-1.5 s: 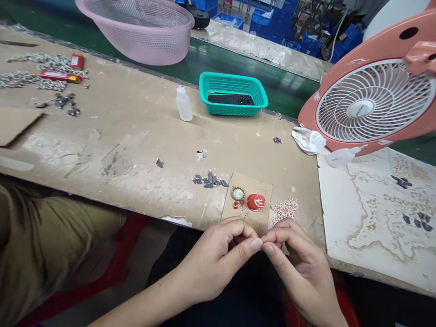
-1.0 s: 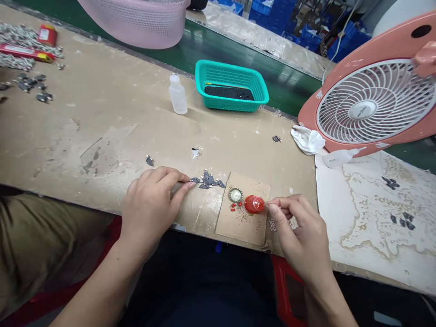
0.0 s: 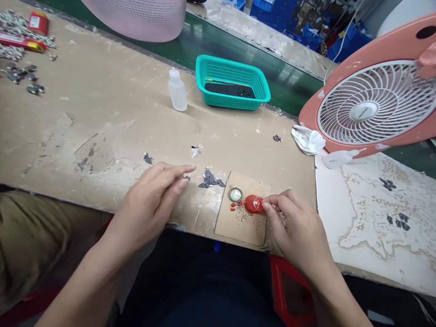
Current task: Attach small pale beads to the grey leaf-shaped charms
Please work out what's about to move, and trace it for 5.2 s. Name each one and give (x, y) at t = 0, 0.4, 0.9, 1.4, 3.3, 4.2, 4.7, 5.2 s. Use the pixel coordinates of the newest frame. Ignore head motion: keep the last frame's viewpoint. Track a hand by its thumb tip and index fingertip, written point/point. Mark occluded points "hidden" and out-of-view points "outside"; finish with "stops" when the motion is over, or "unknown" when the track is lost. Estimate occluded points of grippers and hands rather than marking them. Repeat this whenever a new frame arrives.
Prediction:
grey leaf-shaped charm: (170, 169) (159, 165) stops
grey leaf-shaped charm: (187, 178) (225, 213) (257, 243) (256, 243) hidden (159, 154) stops
small pale bead on a pin: (261, 202) (275, 209) (269, 247) (268, 247) hidden hidden hidden hidden
small pale bead on a pin: hidden hidden hidden hidden hidden hidden (306, 225) (296, 252)
left hand: (185, 183)/(195, 172) (221, 215)/(223, 210) (260, 250)/(270, 246) (259, 251)/(270, 248) (181, 168)/(174, 154) (230, 200)/(235, 190) (299, 260)/(302, 263) (306, 254)/(293, 264)
right hand: (268, 204)/(265, 206) (281, 209)/(276, 213) (276, 245)/(271, 252) (274, 245)/(269, 252) (298, 222)/(293, 224) (300, 224)/(295, 228) (313, 228)/(304, 231) (296, 253)/(294, 255)

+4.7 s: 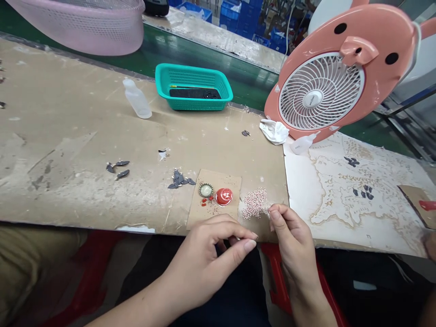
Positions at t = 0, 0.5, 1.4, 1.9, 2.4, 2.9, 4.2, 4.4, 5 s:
grey leaf-shaped charm: hidden hidden hidden hidden (172, 195) (187, 209) (209, 233) (209, 232) (211, 236)
small pale bead on a pin: (268, 210) (251, 234) (227, 233) (229, 195) (226, 194) (229, 202) (216, 230) (216, 229) hidden
left hand: (254, 240)/(259, 243) (255, 233)/(250, 246) (211, 221)/(210, 229) (169, 193)/(170, 196) (170, 199)/(179, 192) (184, 212)/(185, 208) (213, 238)/(211, 229) (214, 237)/(212, 229) (211, 237)/(216, 242)
right hand: (273, 211)/(268, 216) (252, 235)/(249, 237) (233, 229)/(231, 238) (234, 197)/(232, 201) (230, 195)/(230, 199) (231, 199)/(231, 208) (221, 231)/(217, 236) (221, 231)/(218, 236) (219, 232)/(214, 243)

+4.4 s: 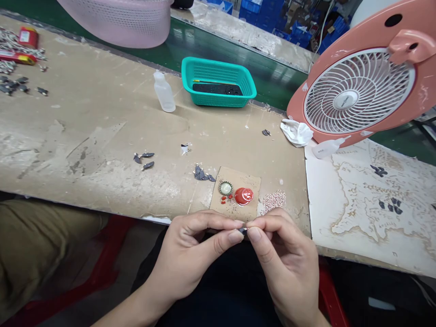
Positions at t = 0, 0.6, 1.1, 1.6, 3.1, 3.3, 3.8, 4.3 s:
grey leaf-shaped charm: (243, 231) (242, 234) (240, 236) (245, 244) (159, 163) stops
small pale bead on a pin: hidden hidden hidden hidden hidden hidden (270, 247) (256, 239)
left hand: (242, 235)/(246, 228) (238, 234)/(248, 241) (237, 232)/(240, 244) (236, 242)/(246, 249) (155, 161)/(145, 149) (179, 175)/(172, 156) (277, 250)/(273, 261) (250, 232)/(246, 254)
right hand: (251, 230)/(248, 235) (247, 231)/(242, 241) (251, 238)/(243, 240) (255, 249)/(252, 244) (290, 217)/(287, 218) (298, 216)/(295, 217) (270, 252)/(268, 248) (262, 242)/(255, 236)

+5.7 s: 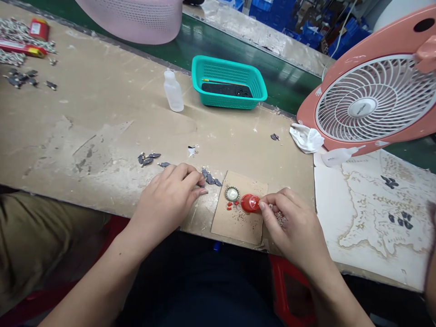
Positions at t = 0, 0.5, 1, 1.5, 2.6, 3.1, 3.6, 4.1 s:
grey leaf-shaped charm: hidden (216, 208) (256, 248) (262, 258) (254, 252) (256, 252) (182, 172) (166, 165)
small pale bead on a pin: (259, 202) (266, 207) (279, 247) (267, 257) hidden hidden hidden hidden
left hand: (202, 188)/(200, 186) (210, 207)/(214, 206) (254, 249)/(259, 244) (259, 259)/(264, 255) (249, 253)/(245, 266) (257, 250)/(255, 263) (180, 178)/(179, 174) (228, 207)/(230, 206)
right hand: (265, 204)/(262, 208) (270, 206)/(269, 214) (285, 242)/(281, 252) (273, 257)/(269, 266) (265, 253)/(261, 265) (269, 255)/(265, 265) (302, 222)/(297, 213) (302, 222)/(296, 226)

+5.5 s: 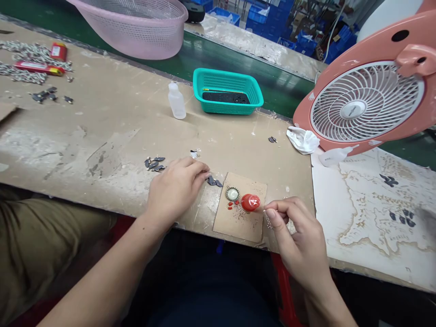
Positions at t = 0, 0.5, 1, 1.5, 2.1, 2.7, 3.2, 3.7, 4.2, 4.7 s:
grey leaf-shaped charm: hidden hidden hidden hidden (207, 195) (234, 232) (235, 230) (256, 241) stops
small pale bead on a pin: (264, 210) (257, 199) (256, 199) (258, 199) (265, 205) (260, 202) (262, 205) (263, 238) (261, 239) hidden
left hand: (208, 173)/(208, 175) (206, 178)/(201, 180) (177, 161)/(177, 160) (207, 181)/(205, 182) (209, 198)/(216, 193) (232, 234)/(233, 229) (233, 232)/(233, 225) (254, 246)/(257, 238) (257, 248)/(262, 239) (256, 244)/(262, 238)
right hand: (271, 211)/(265, 213) (264, 201)/(259, 202) (261, 202)/(258, 203) (263, 202)/(260, 202) (269, 204)/(267, 210) (265, 204)/(262, 205) (267, 205)/(264, 207) (267, 238)/(265, 241) (266, 241)/(263, 243) (263, 239)/(260, 241)

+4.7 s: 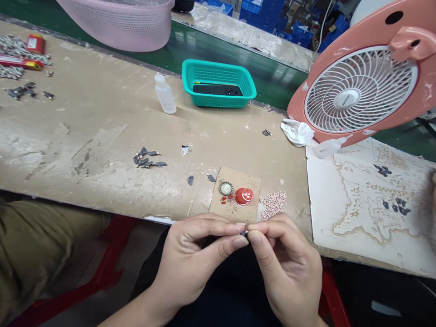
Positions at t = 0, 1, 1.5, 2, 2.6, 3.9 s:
grey leaf-shaped charm: (245, 234) (221, 211) (155, 150) (151, 152) stops
left hand: (245, 238)/(250, 231) (215, 209)/(217, 190) (161, 163)/(158, 155) (220, 198)/(226, 196) (269, 232)/(259, 250) (188, 185)/(196, 184)
right hand: (253, 233)/(249, 235) (271, 230)/(269, 213) (285, 215)/(281, 213) (295, 218)/(289, 219) (269, 239)/(265, 242) (251, 194)/(253, 200)

